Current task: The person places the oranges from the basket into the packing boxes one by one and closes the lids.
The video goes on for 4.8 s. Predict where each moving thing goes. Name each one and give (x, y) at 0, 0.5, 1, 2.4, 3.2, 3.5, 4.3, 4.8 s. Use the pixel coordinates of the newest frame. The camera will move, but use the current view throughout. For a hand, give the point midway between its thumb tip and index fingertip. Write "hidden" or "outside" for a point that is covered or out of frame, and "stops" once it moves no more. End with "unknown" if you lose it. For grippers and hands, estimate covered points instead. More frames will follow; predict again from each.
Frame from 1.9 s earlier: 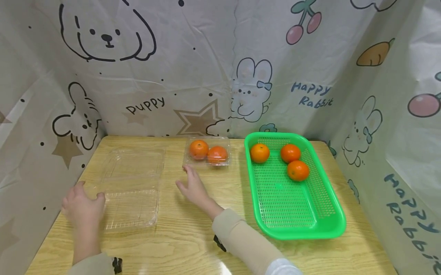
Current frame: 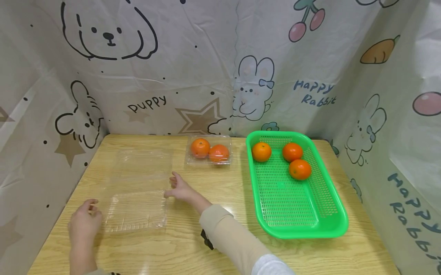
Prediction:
open clear plastic clamshell box: (137, 190) (140, 191) (142, 188) (160, 182) (173, 179) (179, 178) (189, 178) (196, 176)
left hand: (97, 203) (100, 203) (103, 202) (124, 194) (137, 192) (142, 192) (155, 193) (160, 192)
right hand: (166, 181) (168, 180) (171, 179) (187, 178) (198, 176) (203, 174) (213, 173) (219, 173)

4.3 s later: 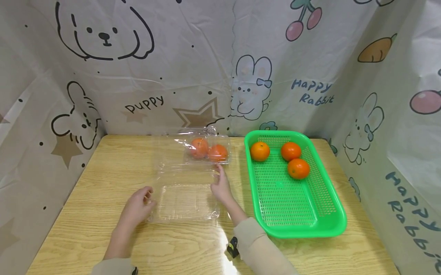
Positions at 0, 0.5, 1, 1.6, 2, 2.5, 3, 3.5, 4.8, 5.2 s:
open clear plastic clamshell box: (187, 178) (194, 177) (198, 177) (201, 177) (203, 177) stops
left hand: (153, 194) (158, 192) (164, 192) (168, 190) (170, 190) stops
right hand: (211, 173) (217, 173) (222, 173) (225, 174) (226, 174) (227, 174) (222, 168) (236, 165) (279, 159) (284, 155)

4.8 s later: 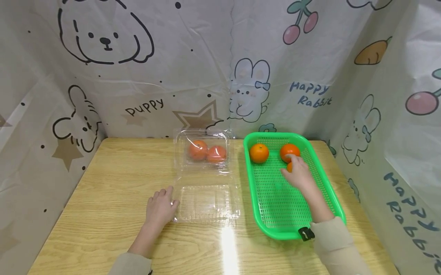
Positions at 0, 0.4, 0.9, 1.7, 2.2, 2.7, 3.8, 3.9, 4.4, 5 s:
orange: (296, 170) (296, 170) (297, 169) (297, 169) (297, 169) (297, 169) (287, 155) (285, 154) (275, 149) (253, 150)
right hand: (278, 161) (283, 156) (284, 161) (283, 166) (284, 166) (285, 166) (275, 153) (274, 152) (264, 148) (244, 149)

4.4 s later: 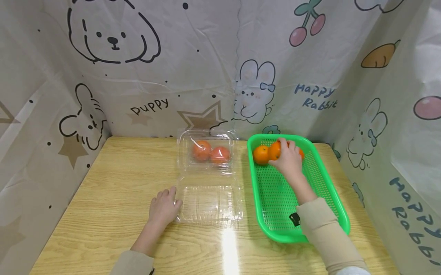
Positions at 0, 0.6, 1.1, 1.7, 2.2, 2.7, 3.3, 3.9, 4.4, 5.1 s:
orange: (279, 151) (257, 151) (238, 154) (219, 162) (206, 173) (200, 182) (197, 187) (194, 191) stops
right hand: (268, 150) (248, 150) (228, 155) (210, 162) (198, 173) (192, 181) (188, 186) (186, 190) stops

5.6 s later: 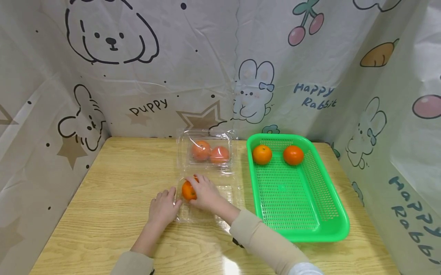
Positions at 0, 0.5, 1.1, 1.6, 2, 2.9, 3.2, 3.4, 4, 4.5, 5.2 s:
orange: (192, 189) (204, 194) stops
right hand: (185, 187) (190, 172) (212, 150) (239, 141) (253, 144) (252, 152) (251, 152) (251, 152) (252, 154) (253, 154) (255, 147)

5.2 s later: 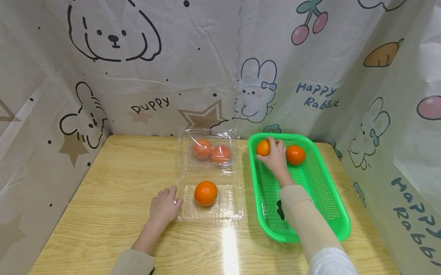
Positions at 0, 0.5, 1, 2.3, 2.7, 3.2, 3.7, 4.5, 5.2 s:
orange: (266, 149) (261, 144) (248, 148) (226, 178) (223, 184) (223, 187) (222, 189) stops
right hand: (256, 146) (251, 142) (240, 146) (218, 177) (216, 182) (215, 185) stops

